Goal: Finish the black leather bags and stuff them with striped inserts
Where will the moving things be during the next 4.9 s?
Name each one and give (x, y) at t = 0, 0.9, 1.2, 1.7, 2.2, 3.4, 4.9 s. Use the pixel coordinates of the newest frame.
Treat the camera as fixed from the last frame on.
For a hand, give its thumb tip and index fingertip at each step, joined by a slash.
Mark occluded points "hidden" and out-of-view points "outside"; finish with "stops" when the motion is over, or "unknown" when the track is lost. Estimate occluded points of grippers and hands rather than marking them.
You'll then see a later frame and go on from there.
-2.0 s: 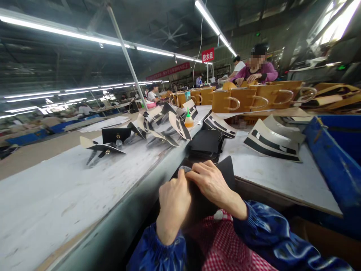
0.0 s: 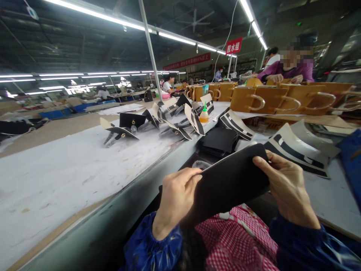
black lined bag panel with wrapped handle: (223, 184) (230, 191) (233, 190) (234, 192) (241, 187) (248, 194) (218, 195)
left hand: (199, 174)/(204, 174) (209, 176)/(216, 170) (212, 174)/(221, 165) (221, 173)/(228, 167) (220, 176)/(227, 175) (247, 169)/(253, 171) (200, 162)/(202, 159)
right hand: (251, 159)/(253, 157) (257, 160)/(260, 164) (257, 164)/(262, 166) (257, 164)/(267, 178) (258, 162)/(262, 170) (255, 170)/(257, 181) (216, 167)/(216, 166)

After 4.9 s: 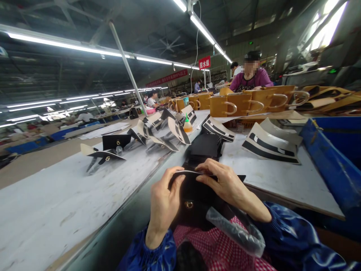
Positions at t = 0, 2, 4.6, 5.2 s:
black lined bag panel with wrapped handle: (202, 203) outside hidden hidden
bag panel with striped beige back and wrapped handle: (103, 154) (103, 154) (53, 149) (206, 182)
black lining sheet: (205, 145) (205, 145) hidden (224, 220)
left hand: (181, 174)/(183, 171) (158, 169)/(158, 166) (37, 145)/(46, 145) (188, 190)/(193, 187)
right hand: (197, 176)/(197, 174) (328, 150)/(315, 156) unknown

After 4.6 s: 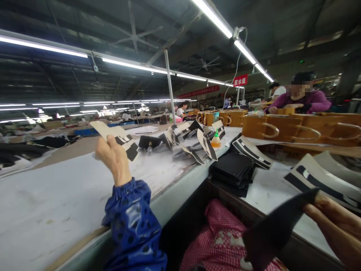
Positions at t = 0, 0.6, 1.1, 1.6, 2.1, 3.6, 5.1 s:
bag panel with striped beige back and wrapped handle: (117, 140) (240, 207) (243, 201) (228, 201) (225, 213) (229, 214) (226, 217)
black lining sheet: hidden (281, 260) (273, 255) (273, 256) (264, 260) (250, 250) (251, 252)
left hand: (112, 135)/(115, 136) (220, 209)/(224, 207) (230, 218)/(227, 194) (231, 225)/(232, 199) (228, 223)/(231, 202) (214, 214)/(216, 214) (214, 218)/(222, 205)

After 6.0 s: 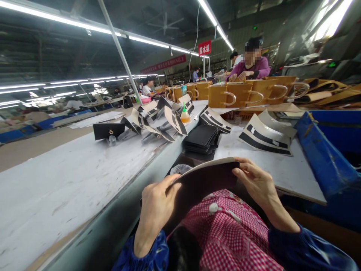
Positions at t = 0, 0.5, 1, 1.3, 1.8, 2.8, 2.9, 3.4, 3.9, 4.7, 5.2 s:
bag panel with striped beige back and wrapped handle: (203, 164) (202, 170) (200, 169) (206, 170) (210, 170) (215, 167) (216, 167) (219, 168) (192, 205) (201, 197) (183, 169)
black lining sheet: (197, 188) (209, 194) (212, 193) (212, 193) (216, 194) (219, 190) (219, 190) (224, 188) (186, 209) hidden hidden
left hand: (176, 183)/(180, 176) (184, 188)/(191, 178) (188, 181)/(192, 173) (196, 181)/(200, 175) (205, 178)/(209, 174) (207, 177)/(211, 179) (208, 176)/(212, 177) (221, 167)/(225, 169) (179, 150)/(185, 167) (186, 170)/(188, 156) (186, 188)/(185, 178)
right hand: (233, 168)/(232, 171) (237, 156)/(243, 159) (242, 160)/(246, 162) (239, 158)/(245, 162) (243, 159)/(247, 164) (233, 161)/(236, 169) (233, 161)/(236, 170) (227, 167)/(229, 176) (226, 169)/(211, 166) (207, 171)/(214, 178) (209, 150)/(211, 159)

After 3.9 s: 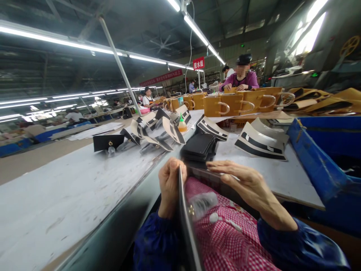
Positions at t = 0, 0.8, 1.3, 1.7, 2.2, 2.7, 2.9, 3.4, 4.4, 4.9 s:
bag panel with striped beige back and wrapped handle: (188, 215) (198, 206) (180, 179) (173, 177) (176, 179) (187, 184) (189, 179) (195, 187) (196, 208) (227, 201)
left hand: (174, 161)/(182, 177) (183, 179)/(184, 165) (183, 198)/(182, 187) (171, 196)/(170, 182) (171, 196)/(175, 189) (184, 193)/(188, 189) (191, 194)/(188, 184) (196, 198)/(194, 190) (164, 191)/(161, 195) (165, 177)/(165, 171)
right hand: (218, 177)/(206, 175) (203, 180)/(210, 187) (203, 159)/(206, 168) (192, 179)/(198, 168) (208, 160)/(215, 178) (209, 154)/(214, 172) (198, 156)/(205, 156) (210, 144)/(205, 156) (209, 188)/(211, 183) (270, 180)/(267, 181)

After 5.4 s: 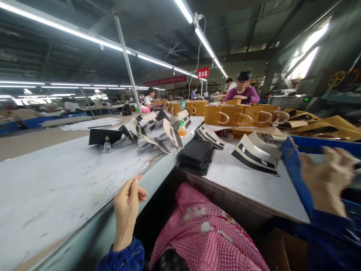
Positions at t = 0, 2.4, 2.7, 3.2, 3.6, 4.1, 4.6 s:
bag panel with striped beige back and wrapped handle: (154, 143) (141, 169) (186, 182) (191, 180) (190, 182) (187, 187) (179, 227)
black lining sheet: (196, 151) (226, 197) (208, 222) (208, 223) (209, 223) (209, 223) (205, 228)
left hand: (139, 179)/(143, 178) (125, 171)/(124, 169) (175, 189)/(175, 178) (188, 193)/(185, 175) (189, 199)/(191, 178) (188, 200)/(192, 179) (189, 195)/(191, 184)
right hand: (275, 150)/(269, 152) (233, 172)/(229, 171) (210, 185)/(207, 187) (206, 188)/(196, 185) (204, 189)/(193, 186) (203, 190)/(193, 186) (198, 192)/(187, 187)

